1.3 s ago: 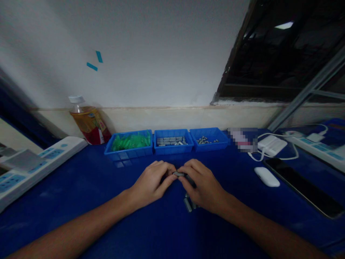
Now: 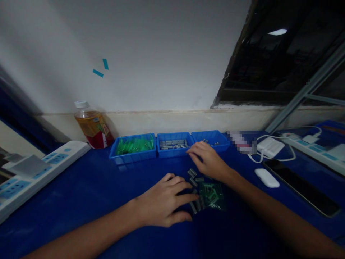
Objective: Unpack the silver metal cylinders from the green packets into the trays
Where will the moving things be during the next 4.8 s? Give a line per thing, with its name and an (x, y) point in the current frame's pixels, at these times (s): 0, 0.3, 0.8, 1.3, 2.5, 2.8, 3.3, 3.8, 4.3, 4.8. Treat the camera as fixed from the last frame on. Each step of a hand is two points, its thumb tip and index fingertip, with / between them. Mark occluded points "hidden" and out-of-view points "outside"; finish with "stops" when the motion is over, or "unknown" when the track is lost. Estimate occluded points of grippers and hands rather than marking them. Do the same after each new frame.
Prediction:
silver metal cylinder: (193, 208) (189, 203) (182, 184) (185, 178) (175, 143) hidden hidden hidden hidden hidden
silver metal cylinder: (193, 198) (192, 199) (184, 176) (184, 176) (184, 176) (182, 179) (180, 174) (180, 172) (181, 163) (177, 144)
left hand: (193, 221)/(201, 201) (189, 207)/(188, 200) (182, 185)/(180, 184) (179, 179)/(183, 171) (178, 182)/(180, 180) (177, 182)/(178, 180) (177, 175)/(177, 175) (177, 175)/(180, 174) (176, 175)/(179, 170) (176, 171)/(177, 166)
right hand: (191, 154)/(187, 155) (191, 177)/(188, 175) (185, 194)/(187, 187) (188, 180)/(186, 182) (179, 143)/(175, 144) (179, 143)/(177, 146) (184, 179)/(183, 179) (184, 177)/(180, 176) (187, 173)/(180, 171) (179, 149)/(178, 151)

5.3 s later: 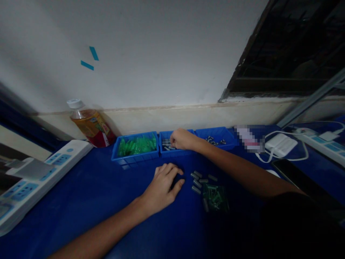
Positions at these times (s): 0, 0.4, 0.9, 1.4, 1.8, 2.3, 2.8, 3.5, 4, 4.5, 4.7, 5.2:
silver metal cylinder: (195, 177) (195, 177) (195, 177) (193, 176) (183, 171) (186, 169) (177, 141) hidden hidden hidden hidden hidden
silver metal cylinder: (197, 184) (197, 184) (197, 184) (197, 184) (197, 184) (197, 184) (197, 184) (187, 182) (200, 174) (200, 176) (198, 172) (198, 172)
left hand: (183, 181)/(184, 178) (183, 183)/(184, 180) (186, 198)/(189, 188) (191, 180)/(193, 178) (182, 173)/(181, 173) (183, 174)/(184, 172) (195, 190)/(205, 179) (193, 186)/(192, 182) (205, 169)/(196, 163) (203, 183)/(204, 178) (199, 177)/(202, 174) (197, 175)/(199, 173)
right hand: (173, 147)/(172, 147) (174, 144)/(176, 148) (196, 148)/(192, 148) (193, 164)/(189, 166) (188, 177)/(187, 176) (189, 181)/(186, 174) (178, 143)/(177, 143) (177, 144)/(180, 147) (204, 177)/(202, 178) (208, 170)/(208, 181) (204, 176)/(203, 176) (206, 176)/(204, 179)

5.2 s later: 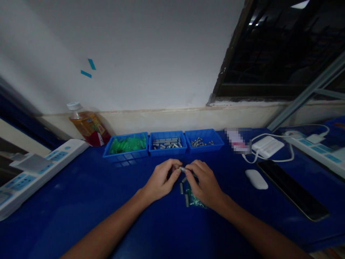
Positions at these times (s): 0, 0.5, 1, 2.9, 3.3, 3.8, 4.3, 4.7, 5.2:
silver metal cylinder: (182, 169) (182, 170) (165, 142) hidden hidden hidden hidden hidden hidden
silver metal cylinder: (182, 170) (182, 170) (182, 170) (181, 172) (163, 170) (161, 168) (166, 141) hidden hidden
left hand: (179, 171)/(181, 169) (178, 170)/(178, 171) (178, 180)/(181, 183) (151, 184)/(157, 183) (162, 175)/(166, 169) (156, 168)/(157, 168) (157, 167)/(159, 157) (160, 170)/(163, 164) (162, 174)/(164, 174)
right hand: (187, 171)/(185, 174) (185, 175)/(182, 170) (169, 143)/(167, 143) (181, 172)/(182, 173) (163, 169)/(166, 172) (161, 171)/(159, 169) (167, 142)/(167, 143) (162, 144)/(164, 145) (165, 145)/(165, 150)

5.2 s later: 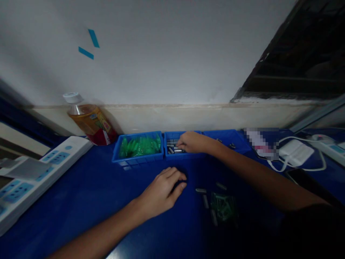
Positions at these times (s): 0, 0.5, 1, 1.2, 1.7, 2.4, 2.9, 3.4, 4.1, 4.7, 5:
silver metal cylinder: (201, 191) (201, 191) (201, 191) (201, 191) (201, 191) (201, 191) (201, 191) (189, 179) (178, 164) (180, 142) hidden
left hand: (184, 185)/(187, 184) (185, 185)/(187, 186) (185, 186)/(187, 186) (184, 186)/(187, 186) (185, 187)/(187, 187) (184, 187)/(187, 187) (198, 205)/(208, 189) (189, 179)/(187, 178) (175, 167)/(176, 168) (191, 194)/(199, 180) (208, 226)/(219, 219)
right hand: (182, 147)/(181, 152) (176, 146)/(171, 149) (177, 147)/(171, 149) (178, 146)/(174, 150) (180, 146)/(176, 150) (176, 150)/(175, 156) (192, 156)/(186, 159) (196, 187)/(190, 182) (181, 167)/(176, 166) (182, 143)/(182, 144) (181, 144)/(178, 145)

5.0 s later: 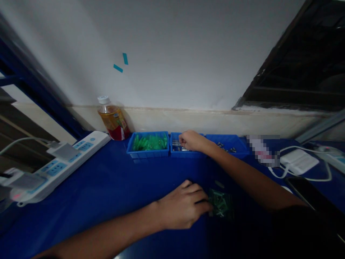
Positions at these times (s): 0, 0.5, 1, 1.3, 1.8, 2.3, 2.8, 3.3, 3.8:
silver metal cylinder: (200, 192) (194, 187) (193, 185) (193, 185) (193, 184) (192, 178) (185, 170) (185, 169) (181, 144)
left hand: (204, 214)/(214, 210) (188, 189)/(199, 187) (190, 188)/(198, 185) (189, 188)/(197, 186) (190, 188)/(197, 186) (188, 178)/(194, 176) (181, 166)/(183, 160) (181, 167)/(182, 170) (188, 174)/(189, 176)
right hand: (184, 144)/(181, 145) (185, 144)/(182, 145) (186, 144)/(183, 146) (191, 145)/(186, 144) (194, 145)/(191, 147) (192, 143)/(185, 144) (186, 172)/(186, 171) (189, 173)/(187, 169) (182, 145)/(180, 146)

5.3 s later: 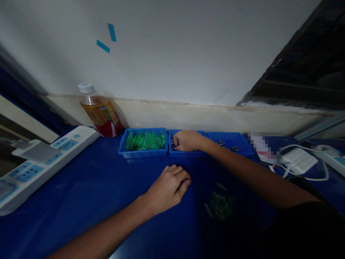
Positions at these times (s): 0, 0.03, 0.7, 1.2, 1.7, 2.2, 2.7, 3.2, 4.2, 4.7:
silver metal cylinder: (209, 210) (209, 210) (209, 210) (209, 210) (209, 210) (204, 204) (200, 197) (186, 168) (174, 143) hidden
left hand: (189, 181)/(189, 184) (189, 181)/(189, 184) (189, 182)/(189, 184) (189, 182)/(190, 184) (200, 208)/(204, 198) (205, 218)/(205, 213) (200, 197)/(201, 196) (186, 171)/(184, 169) (186, 174)/(187, 168) (191, 186)/(192, 184)
right hand: (179, 148)/(177, 147) (179, 148)/(177, 148) (175, 146)/(175, 145) (175, 144)/(176, 145) (181, 145)/(176, 150) (181, 145)/(173, 147) (183, 144)/(178, 147) (190, 173)/(184, 172) (176, 144)/(176, 144) (215, 170)/(211, 168)

